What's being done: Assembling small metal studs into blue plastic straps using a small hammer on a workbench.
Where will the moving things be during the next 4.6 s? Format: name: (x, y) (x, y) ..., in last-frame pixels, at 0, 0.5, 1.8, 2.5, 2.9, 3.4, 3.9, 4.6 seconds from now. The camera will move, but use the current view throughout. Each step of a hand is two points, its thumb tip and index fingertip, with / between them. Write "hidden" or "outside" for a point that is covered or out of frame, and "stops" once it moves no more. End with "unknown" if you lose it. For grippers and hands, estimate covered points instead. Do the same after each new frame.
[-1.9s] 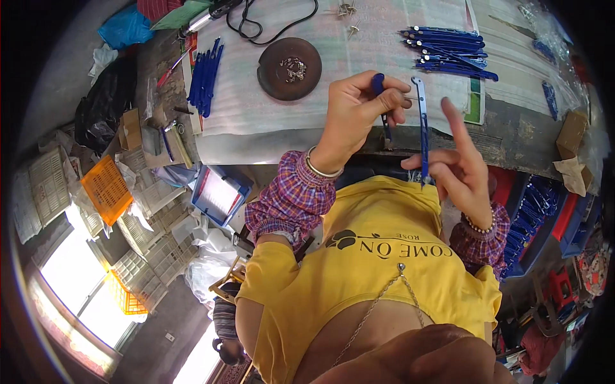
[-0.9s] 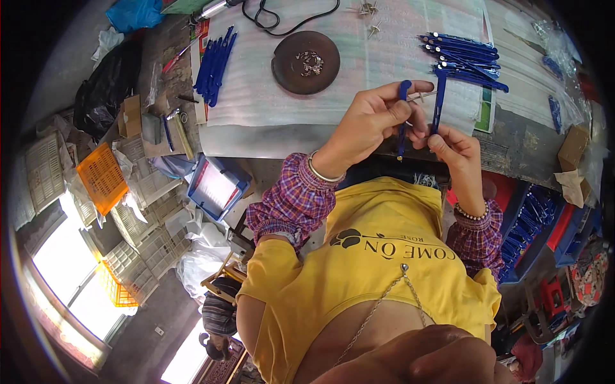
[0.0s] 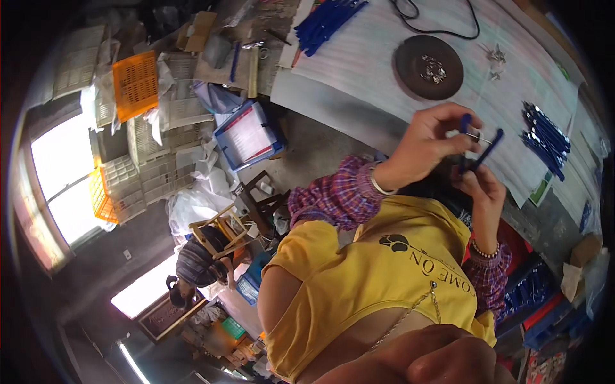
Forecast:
blue plastic strap: (463, 140) (364, 126) (378, 137) (344, 123) (391, 136) (377, 132) (347, 122) (378, 130)
blue plastic strap: (486, 152) (372, 111) (387, 121) (348, 108) (397, 122) (382, 118) (350, 108) (383, 117)
left hand: (470, 144)/(475, 123) (343, 115)/(342, 103) (359, 144)/(359, 131) (326, 129)/(324, 120) (366, 134)/(364, 126) (356, 128)/(356, 121) (326, 123)/(326, 115) (354, 129)/(360, 113)
right hand: (468, 172)/(462, 163) (387, 142)/(387, 128) (414, 145)/(416, 136) (378, 131)/(375, 122) (425, 148)/(422, 140) (408, 144)/(407, 137) (374, 133)/(370, 125) (407, 142)/(405, 134)

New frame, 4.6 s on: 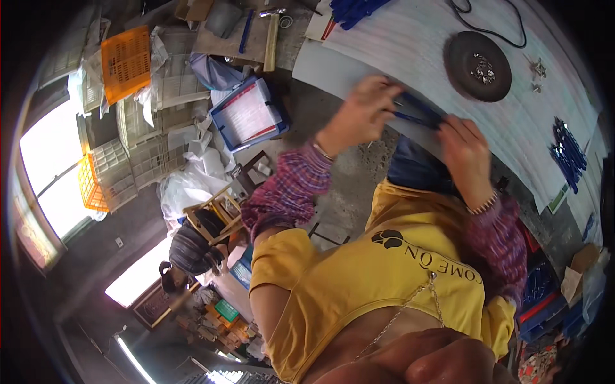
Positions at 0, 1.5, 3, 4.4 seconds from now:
blue plastic strap: (414, 119) (402, 108) (398, 105) (435, 125)
blue plastic strap: (421, 107) (406, 97) (402, 96) (439, 118)
left hand: (386, 115)/(396, 99) (372, 107)/(372, 102) (372, 104)/(373, 98) (406, 119)/(409, 115)
right hand: (444, 136)/(443, 127) (433, 124)/(433, 115) (430, 123)/(431, 114) (464, 141)/(466, 135)

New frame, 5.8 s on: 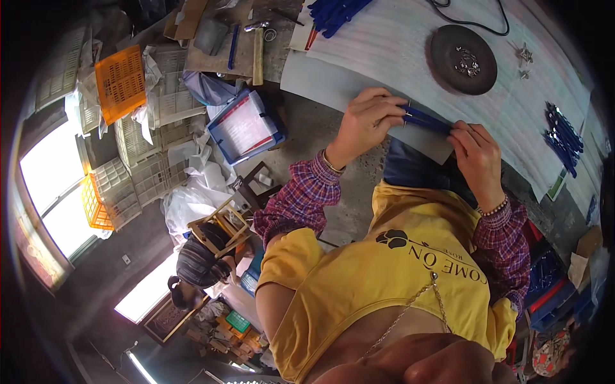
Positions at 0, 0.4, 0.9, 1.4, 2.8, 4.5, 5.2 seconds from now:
blue plastic strap: (425, 123) (419, 123) (432, 145) (447, 133) (445, 128) (462, 168) (464, 153)
blue plastic strap: (428, 117) (424, 118) (440, 143) (457, 134) (454, 132) (479, 155) (475, 180)
left hand: (397, 121)/(400, 115) (393, 122)/(402, 106) (437, 137)/(450, 122) (455, 142)/(461, 111) (451, 134)/(458, 108) (485, 145)/(505, 94) (455, 154)/(482, 133)
right hand: (453, 138)/(456, 134) (452, 138)/(454, 132) (433, 164)/(429, 148) (441, 158)/(439, 147) (439, 159)/(438, 151) (476, 161)/(475, 148) (482, 163)/(475, 155)

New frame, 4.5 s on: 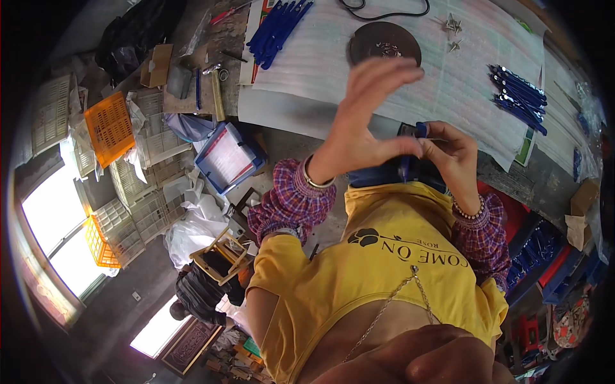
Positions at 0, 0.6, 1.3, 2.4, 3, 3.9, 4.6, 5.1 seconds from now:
blue plastic strap: (406, 156) (404, 142) (406, 162) (371, 132) (337, 122) (319, 121) (348, 126) (327, 124)
blue plastic strap: (421, 139) (420, 165) (418, 148) (383, 129) (338, 115) (320, 114) (349, 120) (328, 118)
left hand: (413, 128)/(408, 71) (397, 144)/(417, 118) (410, 144)/(409, 109) (365, 120)/(365, 108) (313, 117)/(313, 109) (299, 128)/(295, 125) (323, 131)/(323, 127) (305, 131)/(303, 125)
right hand: (417, 146)/(415, 134) (422, 146)/(417, 140) (416, 141)/(416, 131) (385, 151)/(379, 145) (365, 125)/(360, 113) (354, 125)/(344, 117) (382, 132)/(375, 124) (363, 128)/(355, 120)

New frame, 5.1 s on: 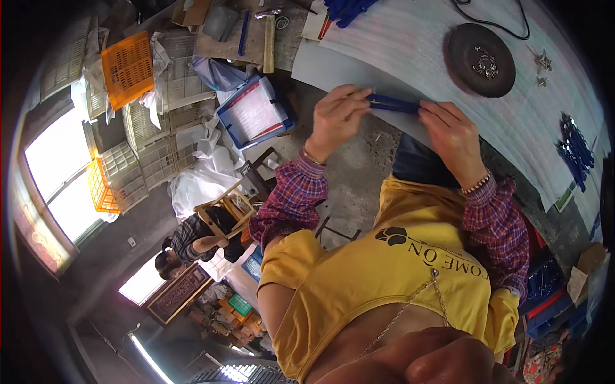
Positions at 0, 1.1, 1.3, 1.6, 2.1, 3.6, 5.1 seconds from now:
blue plastic strap: (393, 108) (400, 108) (426, 119) (428, 119) (443, 128) (451, 128) (452, 127)
blue plastic strap: (395, 102) (402, 104) (428, 114) (430, 115) (450, 127) (458, 129) (460, 129)
left hand: (364, 107)/(365, 101) (369, 108)/(374, 107) (392, 115)/(398, 114) (398, 111)/(402, 106) (448, 113)/(451, 88) (466, 124)/(462, 96) (465, 125)/(464, 97)
right hand: (430, 123)/(426, 114) (436, 124)/(432, 114) (459, 137)/(457, 128) (460, 136)/(457, 126) (443, 155)/(437, 146) (448, 154)/(443, 150) (448, 156)/(445, 148)

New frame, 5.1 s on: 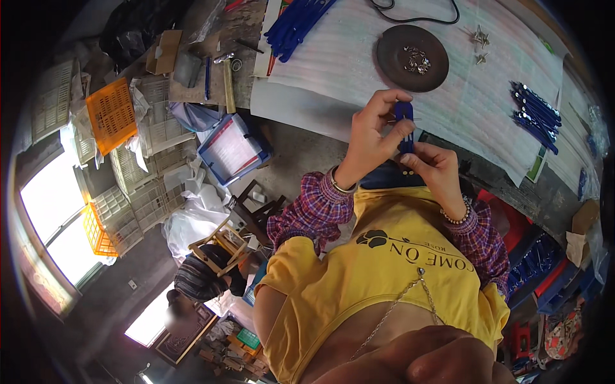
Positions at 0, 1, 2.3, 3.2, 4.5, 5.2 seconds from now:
blue plastic strap: (401, 130) (398, 133) (399, 136) (424, 147) (410, 143) (362, 138)
blue plastic strap: (408, 130) (408, 133) (411, 136) (428, 168) (421, 141) (365, 130)
left hand: (412, 124)/(406, 98) (407, 123)/(402, 99) (408, 143)/(406, 106) (416, 163)/(431, 126) (412, 138)/(406, 110) (346, 124)/(344, 114)
right hand: (403, 158)/(400, 150) (402, 161)/(398, 154) (412, 160)/(409, 151) (429, 153)/(427, 143) (421, 144)/(420, 136) (383, 142)/(380, 127)

